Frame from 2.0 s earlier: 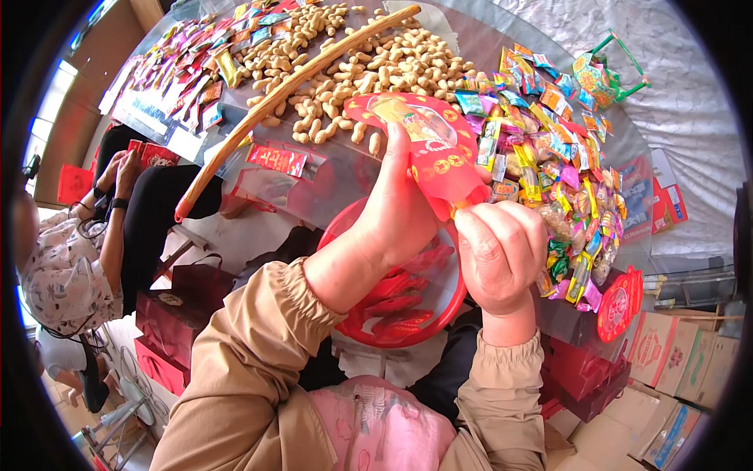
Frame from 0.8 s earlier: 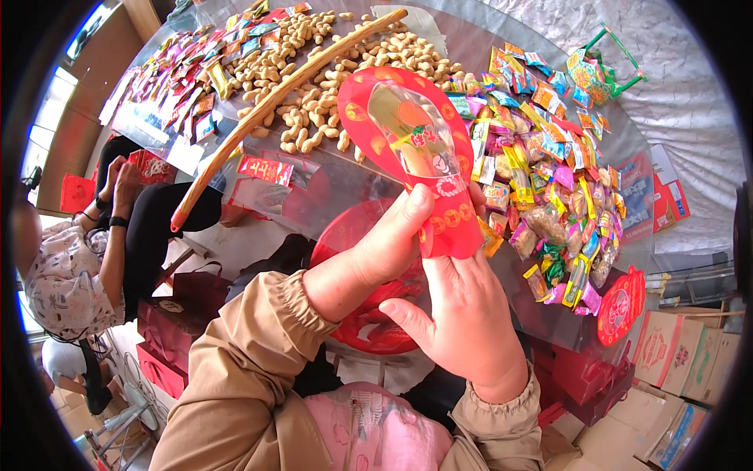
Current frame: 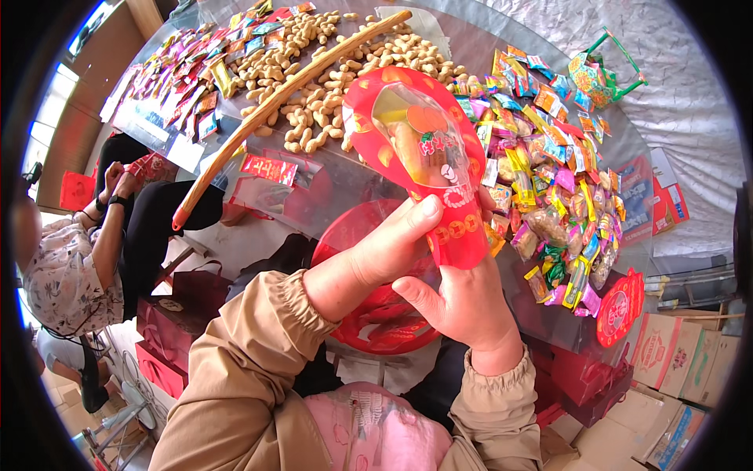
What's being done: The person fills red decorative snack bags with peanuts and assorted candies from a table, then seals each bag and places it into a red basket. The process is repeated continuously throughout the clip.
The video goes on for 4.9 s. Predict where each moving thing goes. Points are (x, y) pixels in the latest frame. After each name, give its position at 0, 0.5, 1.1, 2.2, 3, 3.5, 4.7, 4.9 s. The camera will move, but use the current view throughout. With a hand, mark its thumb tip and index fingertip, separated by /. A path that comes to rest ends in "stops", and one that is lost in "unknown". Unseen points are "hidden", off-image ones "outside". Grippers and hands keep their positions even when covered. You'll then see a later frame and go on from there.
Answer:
red decorative snack bag with clear window (filled): (424, 155) (417, 155) (401, 146) (413, 155) (418, 153) (420, 147) (419, 153) (428, 148)
snack in yellow and clear wrapper: hidden hidden hidden (450, 241) (473, 222) hidden hidden hidden
left hand: (434, 191)/(489, 191) (380, 142)/(462, 163) (345, 119)/(440, 131) (351, 126)/(459, 149) (365, 129)/(459, 141) (394, 149)/(461, 146) (458, 218)/(495, 174) (461, 210)/(476, 167)
right hand: (391, 289)/(420, 215) (390, 267)/(407, 224) (597, 237)/(605, 223) (459, 252)/(467, 228) (440, 235)/(446, 226) (416, 250)/(447, 211) (395, 277)/(436, 210) (404, 264)/(440, 208)

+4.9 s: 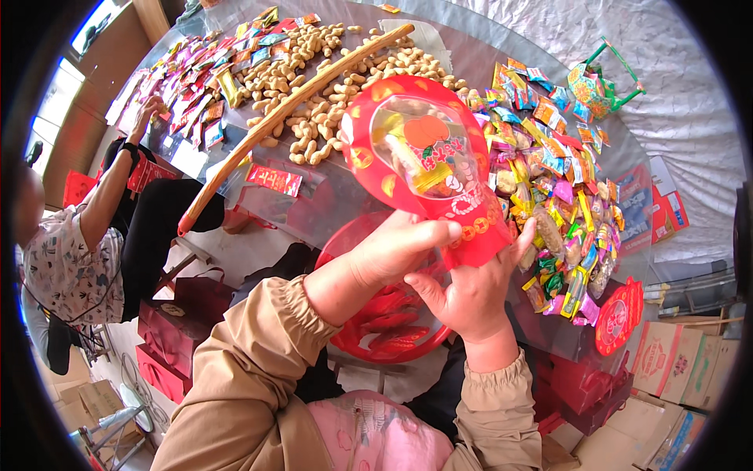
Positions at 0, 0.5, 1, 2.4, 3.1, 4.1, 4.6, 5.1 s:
red decorative snack bag with clear window (filled): (426, 162) (441, 168) (431, 162) (440, 172) (447, 175) (477, 216) (473, 219) (406, 315)
left hand: (457, 222)/(472, 180) (437, 183)/(455, 174) (428, 174)/(444, 166) (444, 189)/(457, 181) (445, 193)/(453, 172) (438, 184)/(442, 191) (436, 179)/(438, 189) (399, 145)/(408, 156)
right hand: (402, 275)/(438, 220) (411, 264)/(438, 214) (411, 256)/(439, 224) (430, 258)/(440, 221) (513, 218)/(534, 180) (506, 216)/(499, 212) (506, 214)/(494, 217) (429, 317)/(429, 310)

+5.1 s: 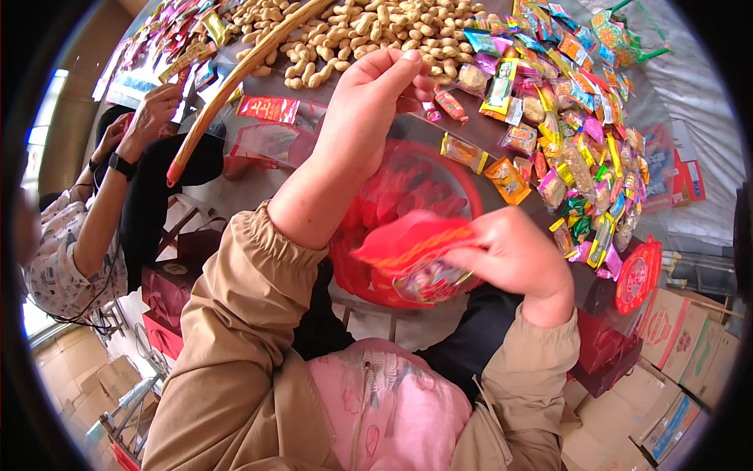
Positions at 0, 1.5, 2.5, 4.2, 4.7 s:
red decorative snack bag with clear window (filled): (424, 253) (464, 231) (449, 235) (443, 226) (442, 229)
left hand: (414, 56)/(425, 69) (437, 57)/(444, 78) (436, 58)/(441, 75) (432, 53)/(438, 70) (428, 53)/(437, 68)
right hand: (450, 256)/(450, 249) (455, 246)/(463, 253) (451, 225)/(469, 196) (447, 215)/(445, 210) (455, 221)/(454, 217)

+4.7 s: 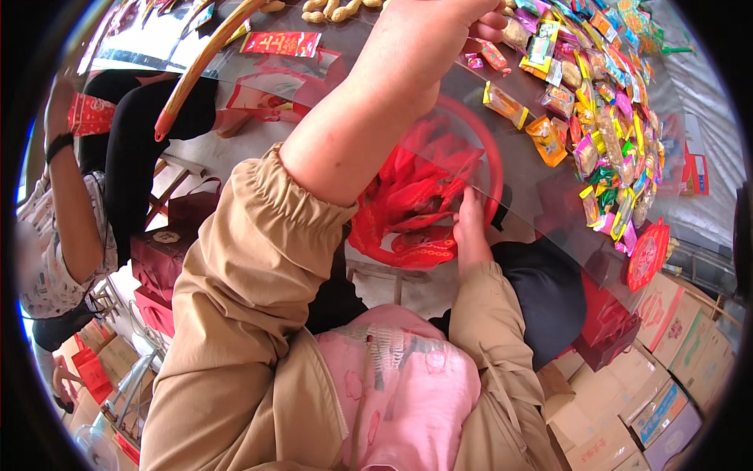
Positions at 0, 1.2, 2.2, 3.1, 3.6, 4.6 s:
red decorative snack bag with clear window (empty): (647, 256) (647, 256) (647, 256) (648, 255) (600, 146) (542, 69)
left hand: outside/(494, 13) (494, 8)/(503, 21) (465, 15)/(477, 23) (474, 25)/(484, 35) (571, 137)/(571, 118) (498, 27)/(485, 7)
right hand: (468, 181)/(465, 178) (452, 166)/(458, 156) (587, 236)/(604, 220) (646, 286)/(644, 275) (511, 179)/(524, 162) (599, 91)/(599, 71)

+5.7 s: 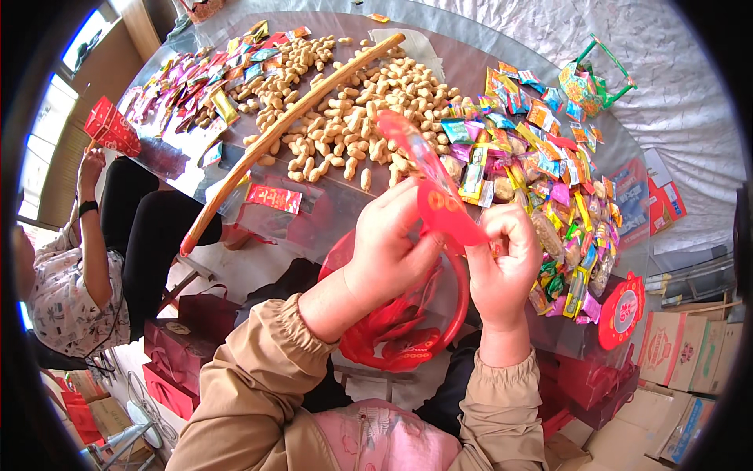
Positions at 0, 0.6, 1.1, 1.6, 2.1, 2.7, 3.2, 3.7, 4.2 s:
red decorative snack bag with clear window (empty): (433, 183) (465, 179) (448, 182) (441, 188) (442, 191) (436, 189) (422, 180) (429, 174) (427, 165)
left hand: (445, 228)/(441, 218) (441, 242)/(442, 221) (441, 237)/(439, 222) (442, 239)/(436, 226) (441, 237)/(437, 222) (454, 250)/(447, 231) (462, 238)/(444, 233) (464, 232)/(450, 227) (461, 236)/(449, 224)
right hand: (449, 234)/(473, 230) (449, 231)/(460, 230) (451, 229)/(460, 233) (451, 238)/(459, 235) (452, 240)/(457, 233) (451, 234)/(460, 227) (455, 232)/(461, 228) (454, 230)/(463, 228) (459, 227)/(465, 217)

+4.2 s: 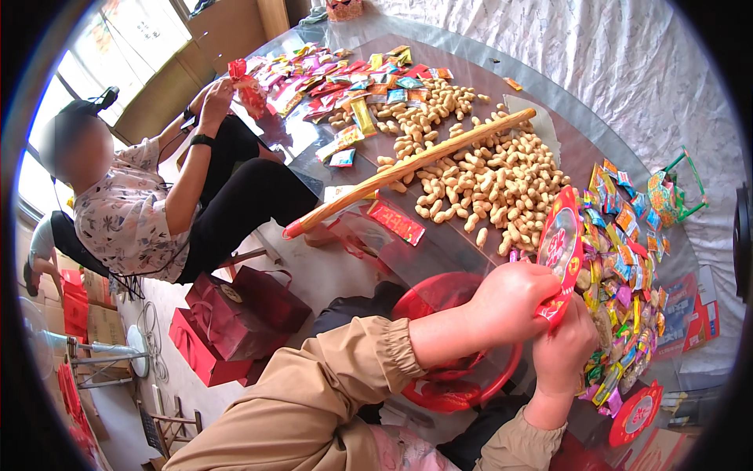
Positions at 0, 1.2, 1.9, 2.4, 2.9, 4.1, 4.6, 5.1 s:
red decorative snack bag with clear window (empty): (560, 254) (539, 262) (536, 251) (537, 251) (542, 252) (543, 233) (542, 243) (553, 229)
left hand: (548, 311)/(544, 299) (535, 294)/(535, 292) (526, 293)/(533, 290) (527, 294)/(532, 290) (530, 297)/(536, 291) (530, 262)/(539, 263) (547, 292)/(551, 278) (547, 290)/(553, 273)
right hand: (548, 303)/(556, 297) (542, 301)/(544, 302) (538, 302)/(545, 303) (540, 304)/(546, 301) (545, 307)/(551, 302) (486, 337)/(518, 297) (491, 332)/(535, 286) (496, 328)/(543, 284)

